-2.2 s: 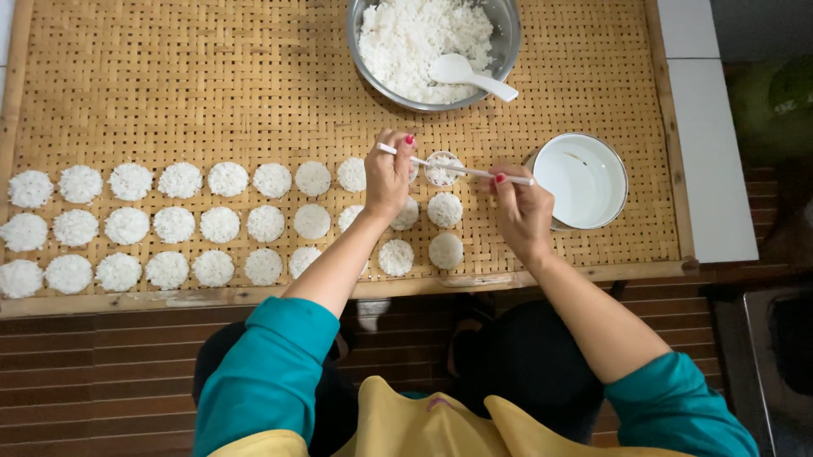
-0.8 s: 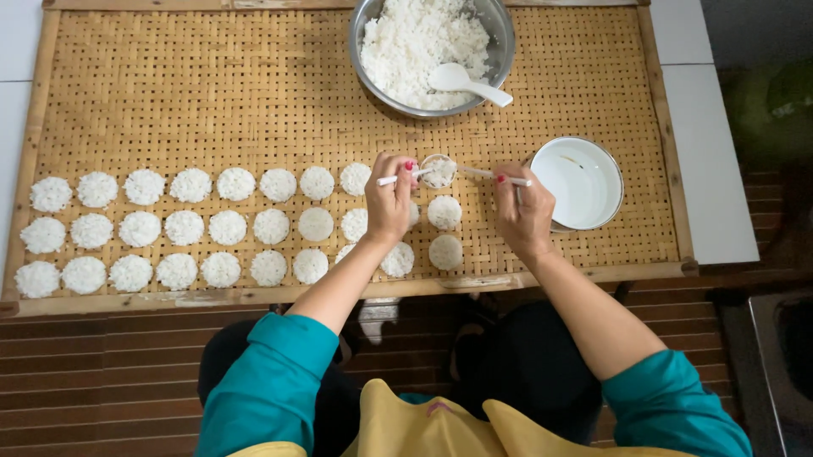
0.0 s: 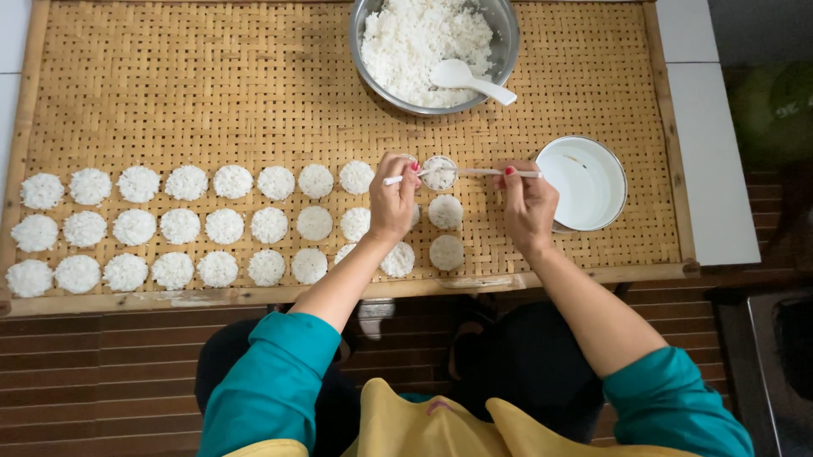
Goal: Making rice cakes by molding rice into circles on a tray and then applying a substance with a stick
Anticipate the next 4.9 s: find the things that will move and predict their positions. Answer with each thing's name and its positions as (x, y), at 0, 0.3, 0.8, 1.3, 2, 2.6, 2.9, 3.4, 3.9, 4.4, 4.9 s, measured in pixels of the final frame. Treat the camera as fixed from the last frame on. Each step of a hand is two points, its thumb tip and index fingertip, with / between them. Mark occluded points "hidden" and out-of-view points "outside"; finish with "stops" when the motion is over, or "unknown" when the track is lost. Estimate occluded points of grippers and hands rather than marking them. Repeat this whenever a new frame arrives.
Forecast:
white chopstick: (412, 175) (405, 174) (401, 174) stops
white chopstick: (495, 173) (492, 169) (484, 166) (478, 165) (479, 171) (491, 172) (501, 167) (488, 171) (477, 173) (480, 169) (476, 166)
right hand: (514, 166)/(498, 169) (507, 165)/(493, 167) (499, 160)/(485, 164) (495, 160)/(479, 164) (495, 161)/(481, 164) (514, 162)/(499, 167) (523, 158)/(510, 163) (509, 161)/(492, 167) (497, 166)/(482, 170) (498, 162)/(484, 165) (491, 162)/(477, 165)

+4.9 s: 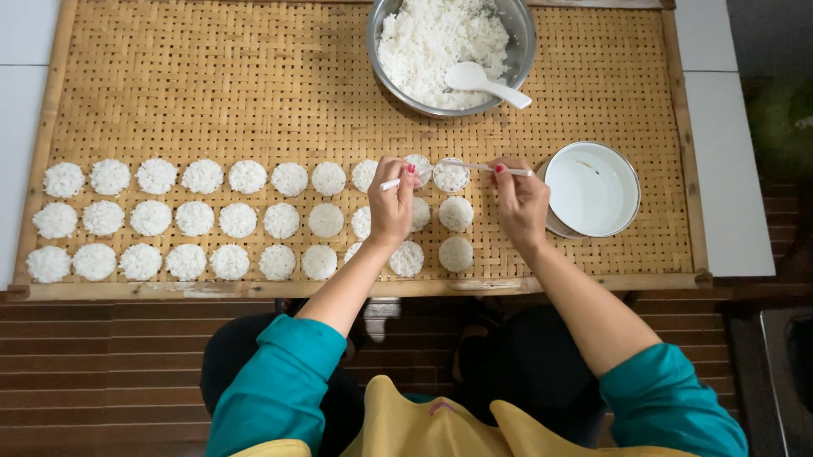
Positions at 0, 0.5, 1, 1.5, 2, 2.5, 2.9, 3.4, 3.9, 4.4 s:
white chopstick: (486, 168) (484, 174) (491, 168) (498, 169) (498, 179) (500, 175) (507, 167) (495, 170) (494, 166) (482, 171)
right hand: (502, 164)/(488, 167) (502, 170)/(488, 174) (509, 164)/(493, 168) (518, 164)/(503, 167) (516, 170)/(502, 178) (521, 167)/(507, 174) (530, 162)/(513, 168) (513, 163)/(498, 167) (511, 163)/(495, 166) (499, 166)/(484, 170)

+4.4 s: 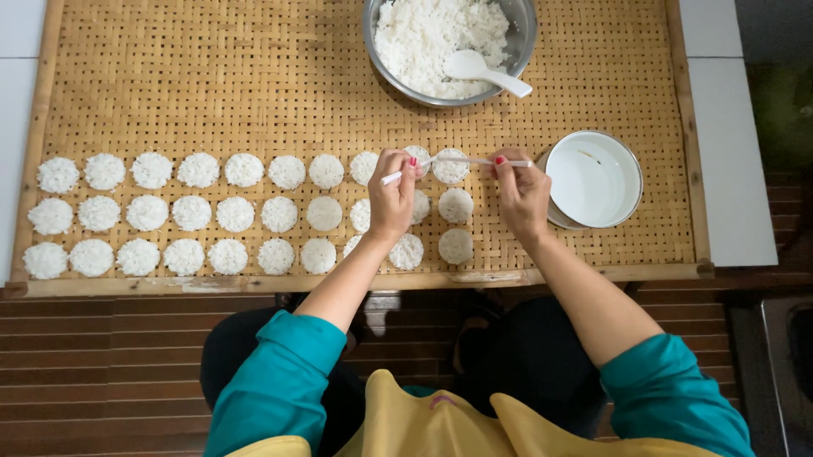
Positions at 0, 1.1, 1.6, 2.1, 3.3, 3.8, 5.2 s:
white chopstick: (485, 161) (497, 157) (502, 164) (509, 160) (499, 159) (495, 164) (485, 158)
right hand: (502, 157)/(486, 160) (517, 151)/(501, 157) (521, 153)/(507, 163) (532, 148)/(517, 159) (521, 150)/(505, 155) (515, 151)/(501, 159) (500, 152)/(486, 156)

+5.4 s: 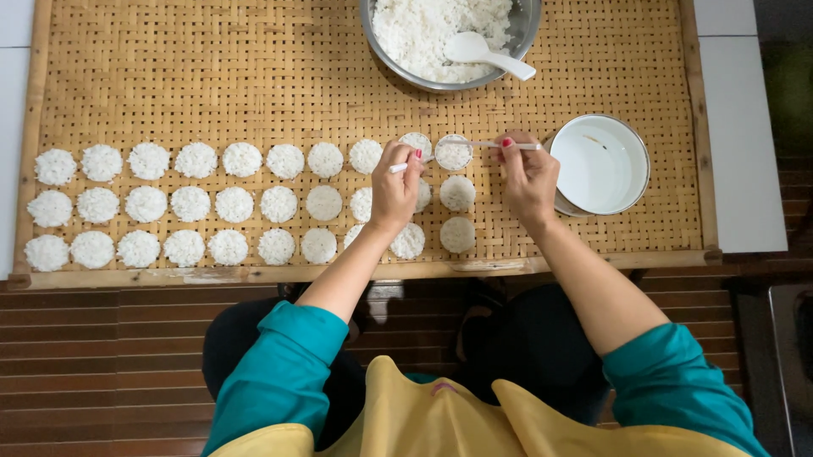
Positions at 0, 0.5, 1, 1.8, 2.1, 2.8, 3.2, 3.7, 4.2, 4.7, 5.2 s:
white chopstick: (410, 164) (409, 164) (410, 165) (410, 163) (410, 163) (407, 161) (382, 163) (366, 190) (283, 138) stops
white chopstick: (492, 145) (493, 145) (498, 148) (516, 148) (516, 143) (509, 153) (501, 148) (376, 193) (271, 148) stops
left hand: (415, 152)/(421, 160) (414, 151)/(422, 161) (416, 151)/(420, 162) (414, 149)/(422, 159) (414, 148)/(421, 159) (410, 146)/(419, 154) (372, 143)/(396, 153) (352, 163)/(365, 174) (233, 132)/(253, 136) stops
right hand: (511, 141)/(495, 145) (511, 141)/(496, 145) (519, 140)/(504, 146) (542, 136)/(524, 145) (537, 134)/(521, 144) (533, 139)/(516, 148) (517, 151)/(502, 154) (428, 209)/(419, 180) (422, 171)/(401, 126) (413, 174)/(391, 123) (416, 176)/(391, 122)

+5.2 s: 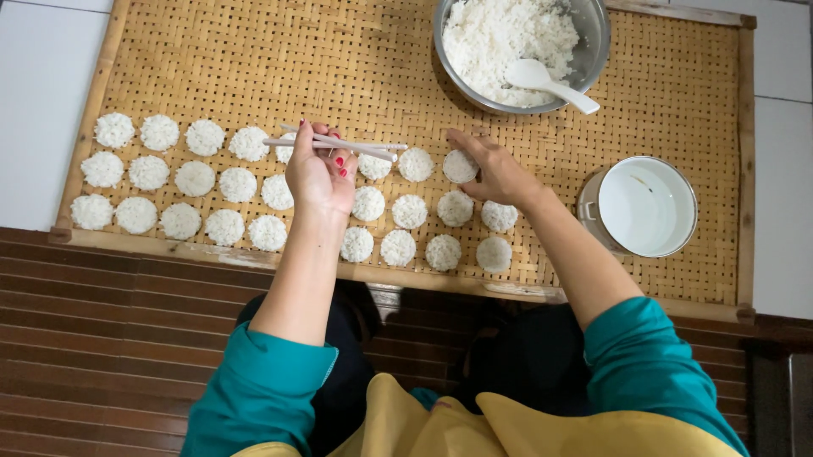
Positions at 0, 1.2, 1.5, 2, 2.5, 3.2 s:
white chopstick: (344, 140) (344, 138) (345, 137) (365, 135) (398, 151) (405, 152)
white chopstick: (328, 146) (329, 144) (329, 144) (351, 140) (387, 154) (394, 156)
small translucent ring mold: hidden hidden hidden (532, 186) (534, 247) (533, 251)
left hand: (297, 121)/(316, 131) (298, 120)/(316, 130) (299, 119)/(318, 130) (324, 114)/(341, 125) (366, 127)/(380, 140) (372, 127)/(387, 141)
right hand: (464, 189)/(449, 132) (459, 189)/(449, 126) (459, 187)/(452, 127) (520, 208)/(541, 146) (519, 261)/(536, 231) (526, 269)/(534, 231)

